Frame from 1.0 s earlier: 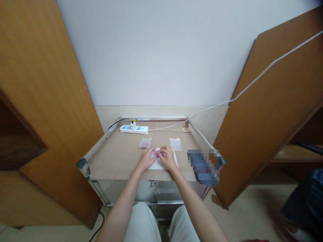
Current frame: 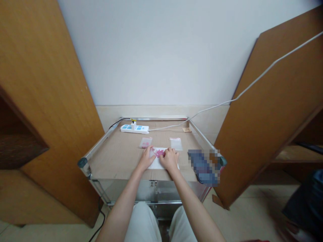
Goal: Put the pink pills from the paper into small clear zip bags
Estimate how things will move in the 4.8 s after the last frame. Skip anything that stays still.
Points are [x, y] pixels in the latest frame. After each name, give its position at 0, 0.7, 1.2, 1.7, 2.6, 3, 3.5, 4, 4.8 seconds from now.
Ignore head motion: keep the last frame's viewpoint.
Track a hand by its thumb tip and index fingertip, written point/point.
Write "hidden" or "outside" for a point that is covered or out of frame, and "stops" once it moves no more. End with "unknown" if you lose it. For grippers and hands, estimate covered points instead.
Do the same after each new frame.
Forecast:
right hand: [162, 155]/[165, 154] [162, 152]/[163, 152] [165, 151]/[164, 151] [165, 153]/[165, 154] [158, 153]/[157, 153] [158, 154]/[156, 153] [157, 155]/[154, 153] [156, 155]/[154, 153] [160, 152]/[158, 146]

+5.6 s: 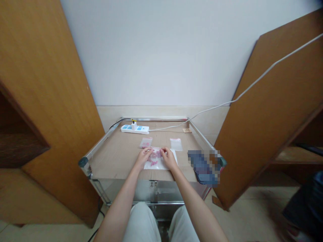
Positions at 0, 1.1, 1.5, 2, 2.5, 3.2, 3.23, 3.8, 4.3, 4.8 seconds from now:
small clear zip bag: [154, 159] [156, 160] [156, 161] [156, 162] [156, 162] [156, 160] [156, 160] [156, 160] [156, 159] [160, 152]
right hand: [162, 150]/[160, 152] [159, 153]/[158, 153] [159, 153]/[158, 154] [158, 155]/[158, 154] [158, 155]/[158, 154] [161, 152]/[159, 152] [161, 152]/[160, 152] [161, 151]/[160, 152] [162, 150]/[160, 151] [168, 147]/[166, 146]

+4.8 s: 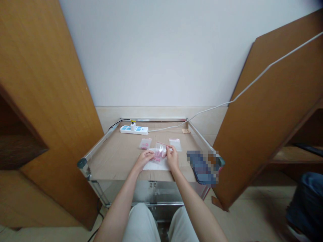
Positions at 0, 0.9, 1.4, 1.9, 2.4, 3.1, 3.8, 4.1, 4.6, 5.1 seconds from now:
small clear zip bag: [159, 153] [146, 142] stops
small clear zip bag: [175, 145] [175, 145] [175, 145] [175, 145] [175, 145] [174, 143] [173, 143] [172, 143] [165, 140] [148, 148]
left hand: [155, 155]/[154, 155] [141, 142]/[141, 142] [141, 139]/[140, 136] [149, 150]/[149, 151] [148, 150]/[148, 151] [149, 151]/[149, 152] [148, 151]/[148, 152] [148, 151]/[148, 152] [149, 149]/[151, 151] [144, 148]/[145, 148]
right hand: [167, 148]/[166, 147] [165, 148]/[165, 142] [163, 149]/[161, 148] [167, 148]/[165, 147] [172, 147]/[170, 146] [172, 147]/[174, 147] [176, 143]/[176, 144] [176, 141]/[177, 143] [172, 134]/[169, 136] [156, 155]/[153, 155]

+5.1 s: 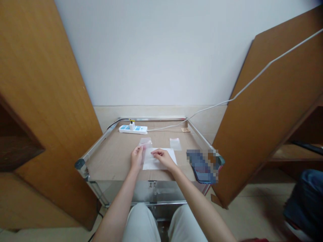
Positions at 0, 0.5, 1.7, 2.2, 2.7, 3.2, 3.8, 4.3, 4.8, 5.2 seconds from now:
small clear zip bag: [147, 148] [145, 152] [151, 156] stops
left hand: [143, 147]/[144, 148] [140, 148]/[142, 147] [149, 151]/[151, 153] [148, 152]/[150, 151] [152, 154]/[153, 157] [152, 155]/[153, 157] [152, 155]/[153, 157] [152, 156]/[152, 159] [152, 156]/[151, 158] [151, 153]/[152, 156]
right hand: [155, 154]/[152, 154] [166, 150]/[162, 148] [156, 156]/[154, 156] [156, 157]/[153, 158] [155, 157]/[153, 158] [154, 157]/[153, 157] [155, 157]/[154, 158] [155, 157]/[155, 158] [157, 156]/[157, 157] [156, 156]/[153, 155]

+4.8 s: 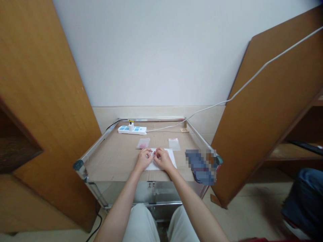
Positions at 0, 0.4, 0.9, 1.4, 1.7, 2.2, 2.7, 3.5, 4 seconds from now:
left hand: [150, 156]/[150, 158] [150, 153]/[150, 156] [149, 154]/[151, 156] [152, 158]/[155, 149] stops
right hand: [156, 156]/[156, 157] [155, 157]/[152, 156] [152, 160]/[150, 154] [152, 158]/[152, 151] [152, 157]/[153, 151] [163, 152]/[161, 150] [162, 152]/[160, 151] [157, 151]/[155, 153] [164, 153]/[162, 152]

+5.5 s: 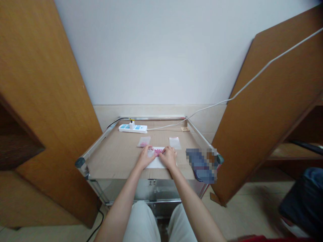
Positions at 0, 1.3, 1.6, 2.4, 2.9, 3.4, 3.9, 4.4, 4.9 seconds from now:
right hand: [161, 153]/[163, 154] [164, 150]/[163, 150] [157, 151]/[156, 151] [164, 150]/[161, 150] [159, 149]/[159, 149] [161, 149]/[157, 147] [165, 151]/[160, 149] [165, 149]/[163, 149] [158, 150]/[155, 152]

